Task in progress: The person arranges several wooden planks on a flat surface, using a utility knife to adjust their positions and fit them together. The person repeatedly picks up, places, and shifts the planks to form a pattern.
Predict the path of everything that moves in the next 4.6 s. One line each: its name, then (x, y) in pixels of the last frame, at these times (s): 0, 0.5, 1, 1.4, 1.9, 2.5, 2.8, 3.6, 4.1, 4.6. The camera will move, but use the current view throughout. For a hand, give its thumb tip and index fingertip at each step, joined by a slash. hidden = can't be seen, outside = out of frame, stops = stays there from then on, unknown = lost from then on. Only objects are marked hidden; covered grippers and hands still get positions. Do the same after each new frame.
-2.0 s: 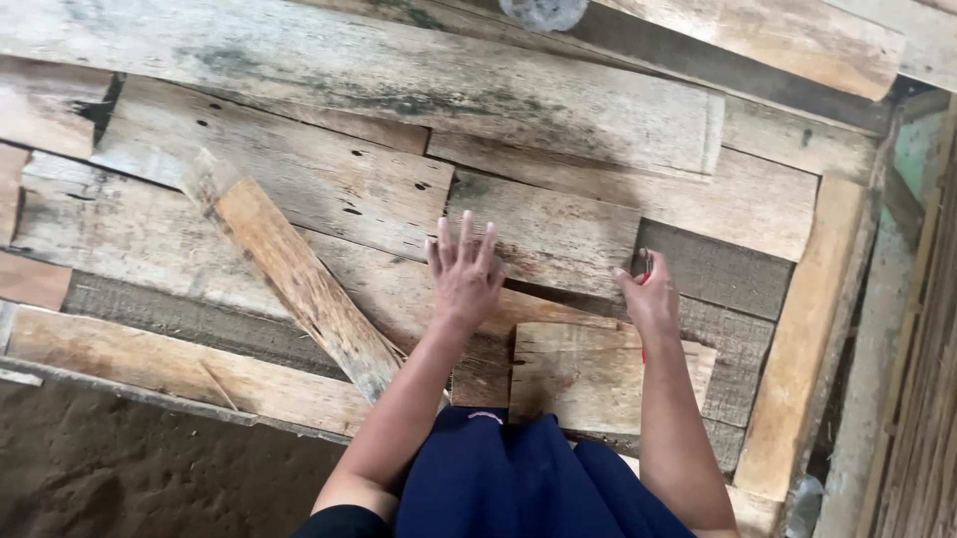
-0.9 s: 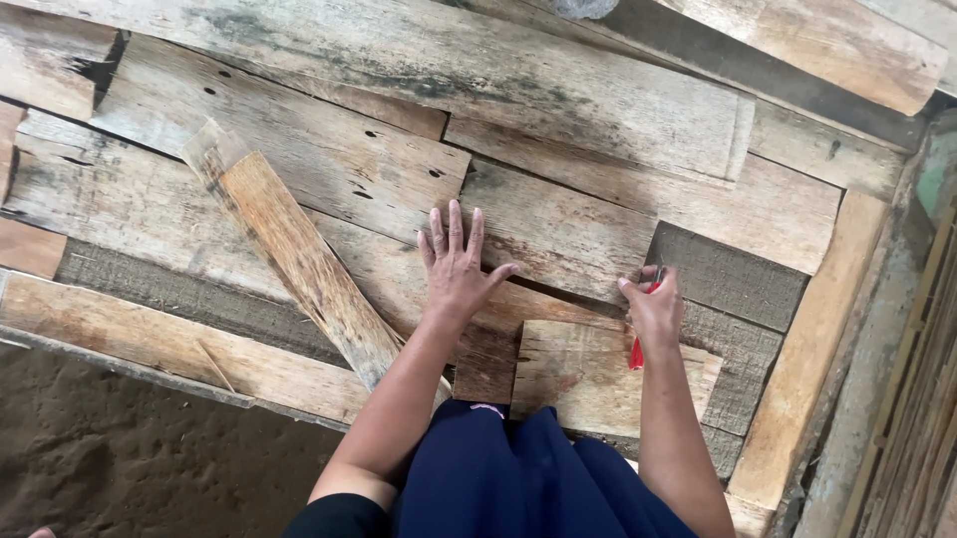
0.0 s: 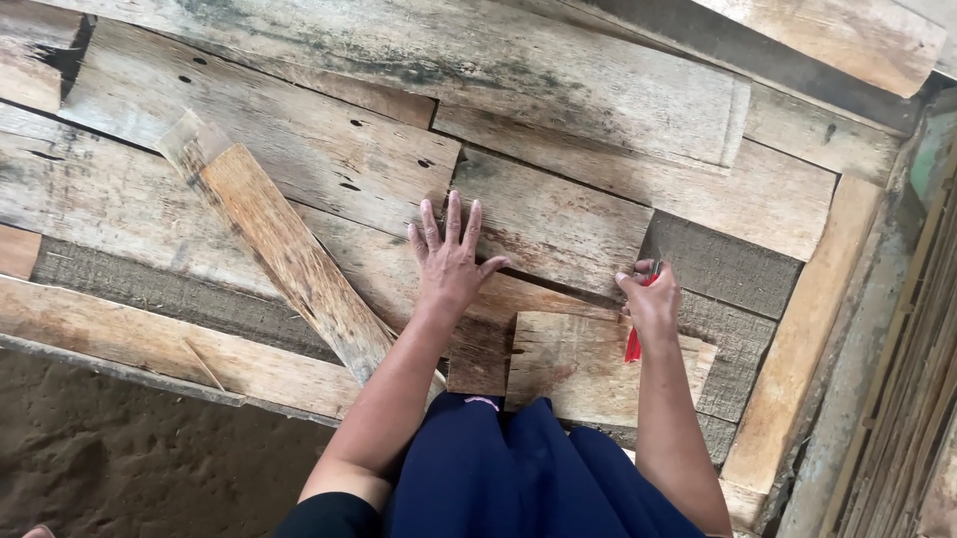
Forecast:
red utility knife: (641, 311) (642, 309) (696, 323) (720, 364) (788, 412) (739, 398) (795, 424) (746, 372) (722, 360) (725, 365)
short tan veneer piece with red mark: (604, 372) (604, 372) (600, 369) (609, 369) (662, 368) (775, 235) (670, 318) (775, 290) (736, 283) (724, 282)
left hand: (511, 261)/(476, 205) (511, 260)/(477, 204) (504, 285)/(495, 280) (534, 339)/(522, 305) (597, 318)/(600, 298) (693, 363)/(688, 348) (598, 255)/(628, 246) (684, 281)/(664, 250) (637, 279)/(655, 256) (636, 288)/(653, 259)
right hand: (623, 279)/(639, 272) (619, 281)/(635, 274) (672, 329)/(684, 325) (692, 372)/(711, 367) (768, 380)/(783, 376) (738, 356)/(745, 344) (746, 409)/(747, 385) (787, 324)/(781, 334) (756, 306)/(755, 319) (761, 321)/(758, 335)

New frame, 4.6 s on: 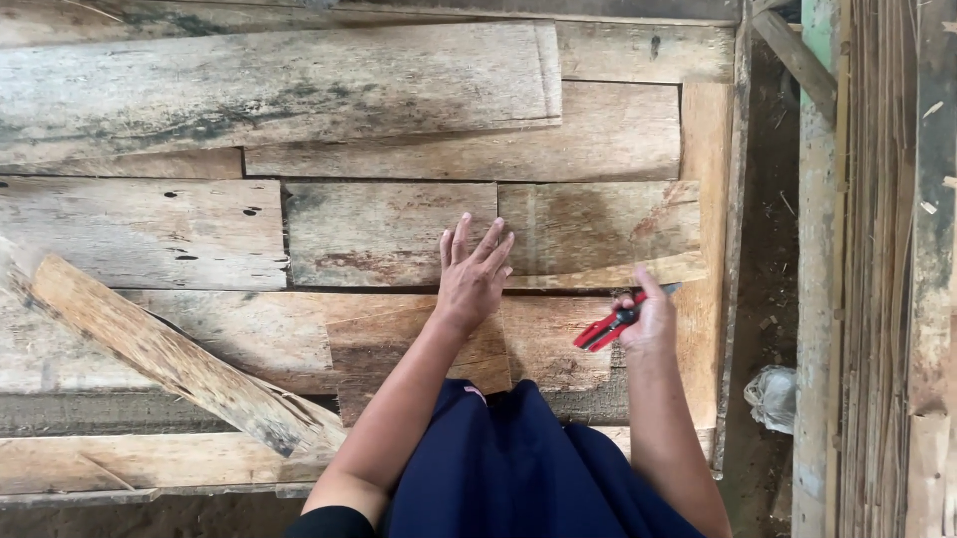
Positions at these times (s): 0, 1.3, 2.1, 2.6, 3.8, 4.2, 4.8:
red utility knife: (616, 321) (582, 311) (482, 245) (417, 278) (330, 299) (368, 281) (478, 306)
short pale veneer piece with dark stains: (390, 235) (391, 236) (389, 237) (378, 236) (356, 241) (372, 238) (377, 235)
left hand: (509, 270)/(513, 237) (437, 252)/(432, 217) (439, 254)/(419, 210) (394, 258)/(382, 221) (294, 257)/(310, 216) (393, 270)/(376, 224) (324, 260)/(287, 213)
right hand: (635, 267)/(640, 281) (560, 276)/(570, 270) (458, 271)/(473, 210) (404, 235)/(401, 244) (298, 253)/(314, 261) (334, 252)/(355, 233) (461, 265)/(472, 273)

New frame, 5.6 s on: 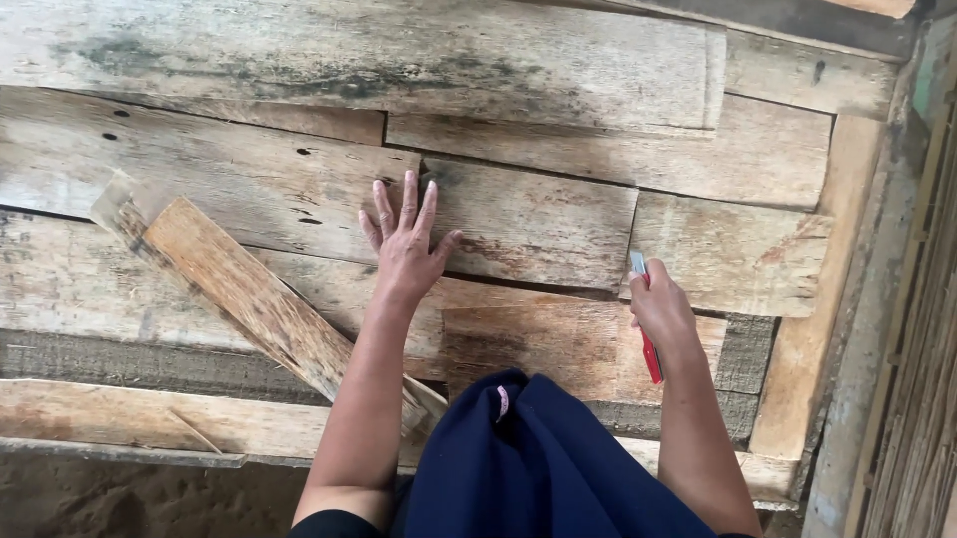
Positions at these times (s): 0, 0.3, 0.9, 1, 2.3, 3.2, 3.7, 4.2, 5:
red utility knife: (646, 318) (645, 322) (638, 325) (640, 324) (657, 313) (680, 333) (811, 378) (842, 283) (833, 243)
short tan veneer piece with red mark: (725, 254) (725, 254) (724, 254) (727, 254) (708, 255) (699, 251) (697, 248) (681, 251) (689, 258)
right hand: (634, 276)/(635, 287) (632, 284)/(631, 291) (625, 284)/(629, 289) (628, 285)/(631, 289) (656, 277)/(659, 279) (679, 296)/(681, 298) (806, 352)/(802, 356) (832, 287)/(838, 267) (820, 246)/(832, 218)

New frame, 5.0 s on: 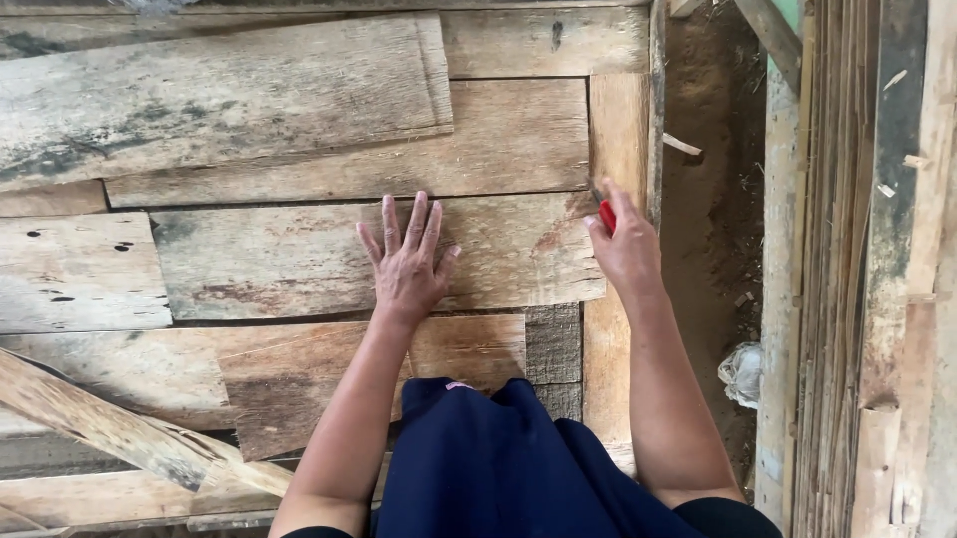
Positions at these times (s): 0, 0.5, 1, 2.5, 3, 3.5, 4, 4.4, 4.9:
red utility knife: (606, 218) (610, 263) (619, 209) (602, 235) (592, 225) (588, 232) (592, 263) (589, 269) (591, 281)
left hand: (455, 252)/(439, 205) (575, 256)/(578, 211) (574, 259)/(577, 210) (573, 251)/(569, 184) (576, 232)/(577, 185) (576, 232)/(577, 188) (576, 231)/(576, 189) (579, 233)/(576, 189) (588, 239)/(575, 190)
right hand: (590, 224)/(604, 191) (598, 243)/(608, 242) (604, 208)/(616, 204) (590, 224)/(601, 223) (581, 233)/(592, 231) (581, 247)/(588, 245) (584, 259)/(593, 254) (585, 280)/(591, 276) (590, 298)/(593, 289)

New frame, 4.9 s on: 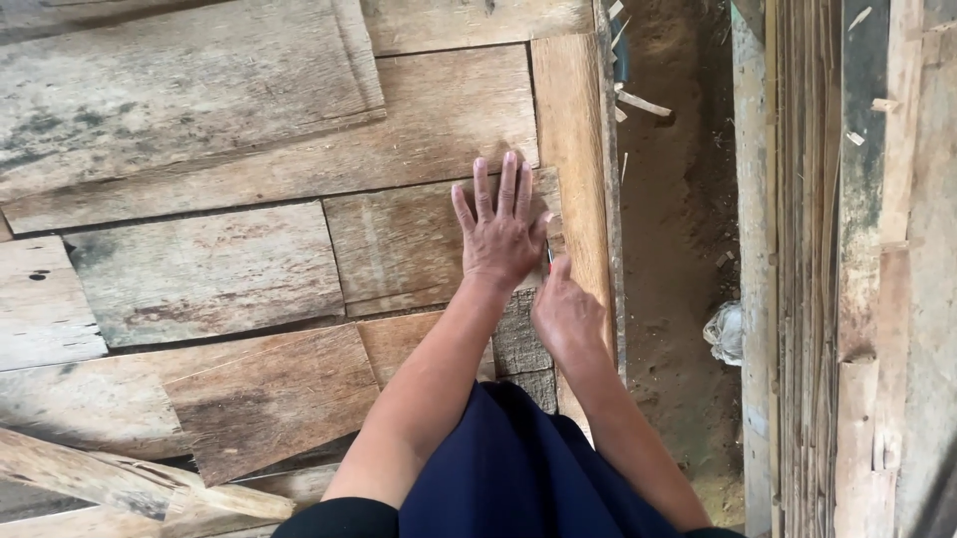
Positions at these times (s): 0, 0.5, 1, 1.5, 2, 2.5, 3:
red utility knife: (550, 263) (551, 289) (554, 287) (552, 303) (559, 225) (546, 201) (556, 252)
right hand: (550, 281)/(554, 271) (555, 311)/(557, 301) (557, 306)/(560, 302) (560, 328)/(561, 319) (552, 237)/(561, 235) (540, 212)/(552, 207) (547, 240)/(553, 237)

